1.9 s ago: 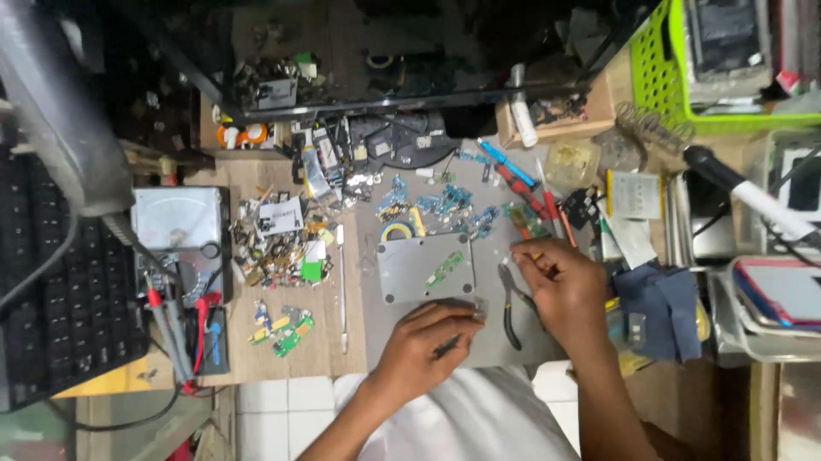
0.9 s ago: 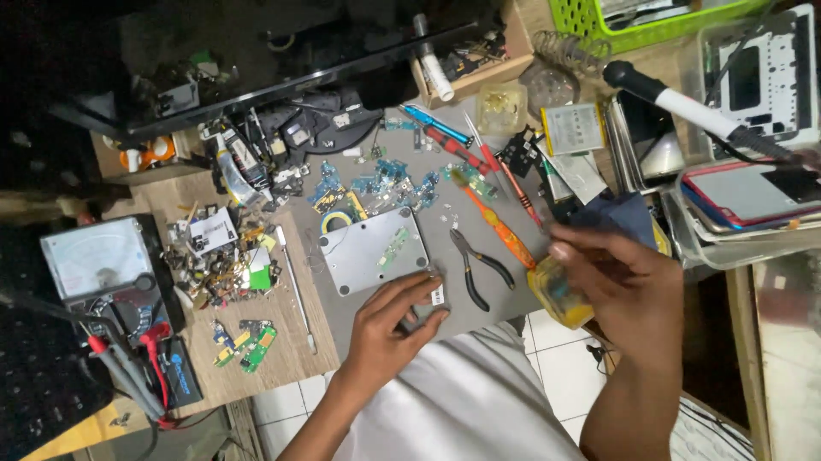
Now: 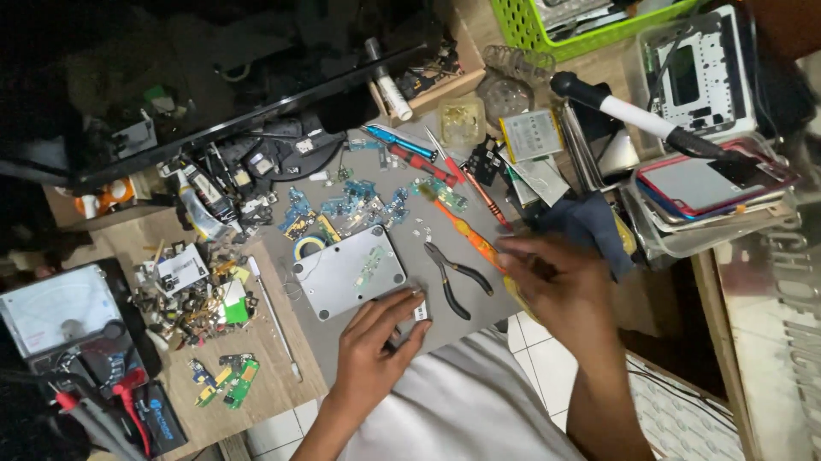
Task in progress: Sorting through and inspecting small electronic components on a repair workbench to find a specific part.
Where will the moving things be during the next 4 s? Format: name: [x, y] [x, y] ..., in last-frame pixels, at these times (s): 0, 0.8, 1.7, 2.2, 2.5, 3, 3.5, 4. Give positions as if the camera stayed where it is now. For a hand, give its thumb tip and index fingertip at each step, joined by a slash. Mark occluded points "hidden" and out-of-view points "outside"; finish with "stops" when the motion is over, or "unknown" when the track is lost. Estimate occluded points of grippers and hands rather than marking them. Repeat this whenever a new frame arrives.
small plastic parts packet with white label: [419, 309] [446, 284] [425, 281] [424, 279] [420, 284] [422, 290] [419, 287] [416, 284]
left hand: [426, 324]/[422, 297] [444, 300]/[445, 285] [419, 304]/[419, 299] [415, 307]/[418, 298] [405, 308]/[407, 301] [396, 325]/[407, 317] [401, 318]/[407, 310] [401, 314]/[403, 307]
right hand: [504, 260]/[499, 246] [453, 250]/[450, 248] [433, 296]/[422, 278] [434, 299]/[425, 285] [428, 302]/[420, 289] stops

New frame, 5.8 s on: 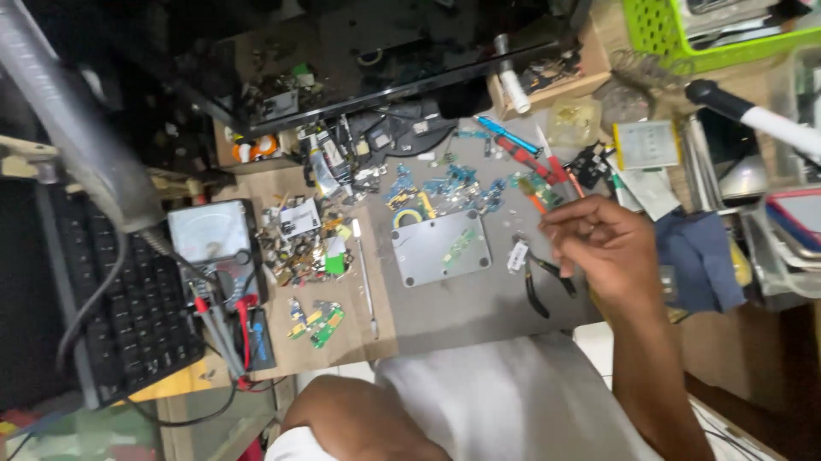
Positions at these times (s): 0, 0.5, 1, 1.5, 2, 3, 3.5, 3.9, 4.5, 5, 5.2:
right hand: [556, 240]/[555, 219] [538, 233]/[535, 221] [546, 235]/[536, 223] [543, 239]/[546, 206] [524, 335]/[545, 251] [737, 297]/[656, 190] [623, 333]/[562, 255] [696, 291]/[707, 283] [582, 284]/[590, 258] [632, 270]/[632, 251] [711, 276]/[706, 260]

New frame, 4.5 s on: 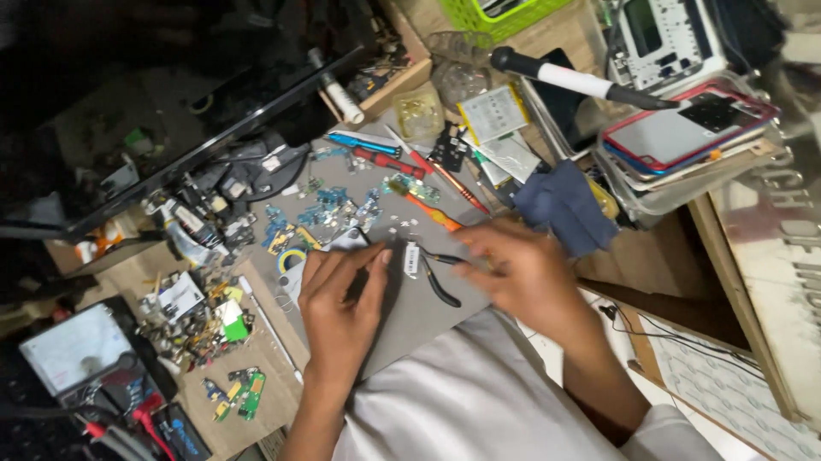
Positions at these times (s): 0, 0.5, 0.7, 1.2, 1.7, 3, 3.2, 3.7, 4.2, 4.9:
small plastic parts packet with white label: [412, 259] [412, 259] [412, 259] [415, 261] [418, 264] [416, 262] [419, 252] [405, 242] [313, 253] [392, 259]
left hand: [382, 254]/[384, 243] [377, 265]/[378, 250] [414, 275]/[411, 251] [419, 257]/[414, 256] [415, 271]/[417, 256] [402, 274]/[388, 279] [401, 275]/[391, 287] [400, 250]/[384, 251] [306, 261]/[284, 246] [371, 269]/[359, 253]
right hand: [461, 270]/[458, 244] [500, 242]/[496, 223] [570, 223]/[563, 208] [556, 214]/[549, 208] [435, 270]/[426, 248] [433, 261]/[424, 228] [436, 255]/[413, 217] [468, 237]/[454, 202] [414, 228]/[403, 217] [420, 223]/[415, 220]

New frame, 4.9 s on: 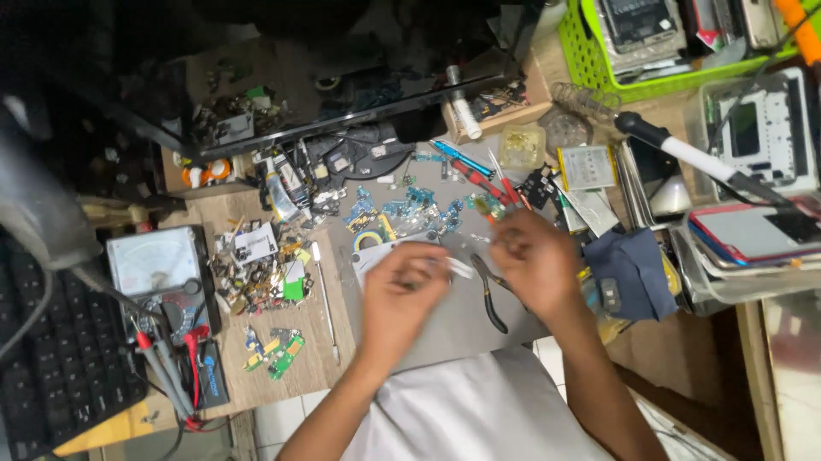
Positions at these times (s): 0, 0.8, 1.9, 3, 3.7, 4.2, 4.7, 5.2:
small green circuit board: [419, 265] [418, 259] [430, 248] [436, 258] [441, 263] [442, 271] [442, 275] [446, 291]
small plastic parts packet with white label: [458, 266] [497, 281] hidden hidden hidden hidden hidden hidden
left hand: [449, 268]/[444, 250] [416, 277]/[412, 252] [425, 269]/[424, 248] [437, 288]/[431, 247] [440, 292]/[440, 265] [437, 289]/[434, 276] [437, 295]/[437, 279] [435, 304]/[446, 293]
right hand: [496, 242]/[496, 236] [507, 260]/[499, 246] [462, 269]/[456, 256] [451, 268]/[451, 256] [451, 272]/[451, 265] [459, 288]/[453, 277] [457, 284]/[446, 249] [459, 295]/[443, 271]

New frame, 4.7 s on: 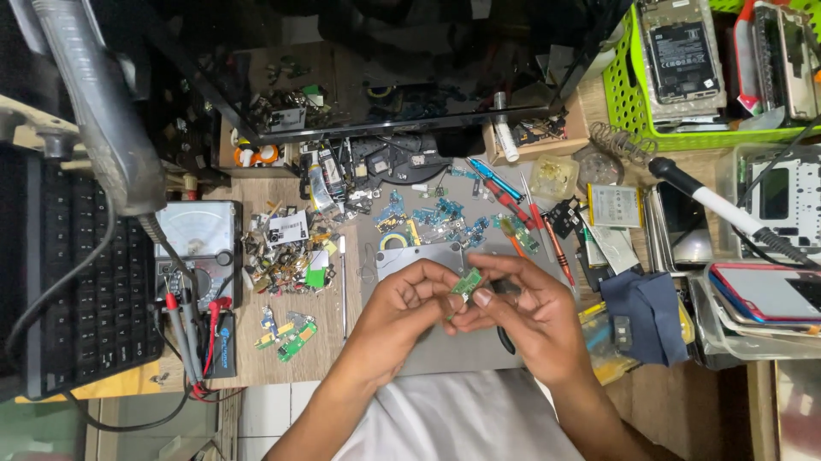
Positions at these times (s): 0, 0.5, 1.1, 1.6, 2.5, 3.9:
small green circuit board: [467, 283] [471, 297] [467, 283] [484, 296] [470, 298] [429, 281]
left hand: [457, 303]/[460, 287] [456, 311]/[468, 302] [462, 301]/[461, 283] [472, 317]/[480, 293] [460, 315]/[462, 303] [426, 286]/[426, 276]
right hand: [479, 295]/[472, 261] [481, 305]/[468, 280] [489, 305]/[479, 271] [486, 309]/[486, 271] [470, 308]/[469, 282] [445, 283]/[446, 266]

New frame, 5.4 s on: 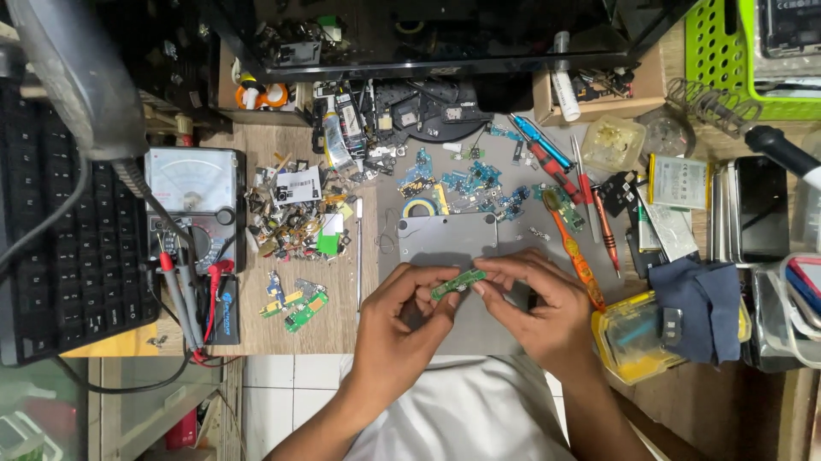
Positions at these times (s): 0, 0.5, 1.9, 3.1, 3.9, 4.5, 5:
small green circuit board: [458, 283] [460, 293] [478, 238] [485, 242] stops
left hand: [451, 300]/[458, 276] [451, 312]/[462, 286] [463, 256]/[468, 232] [475, 256]/[479, 231] [468, 256]/[471, 233] [472, 259]/[476, 237] [473, 257]/[474, 230]
right hand: [479, 287]/[479, 264] [482, 297]/[484, 272] [513, 253]/[517, 227] [508, 242]/[506, 227] [510, 237]/[505, 226] [509, 238]/[504, 227] [514, 237]/[511, 225]

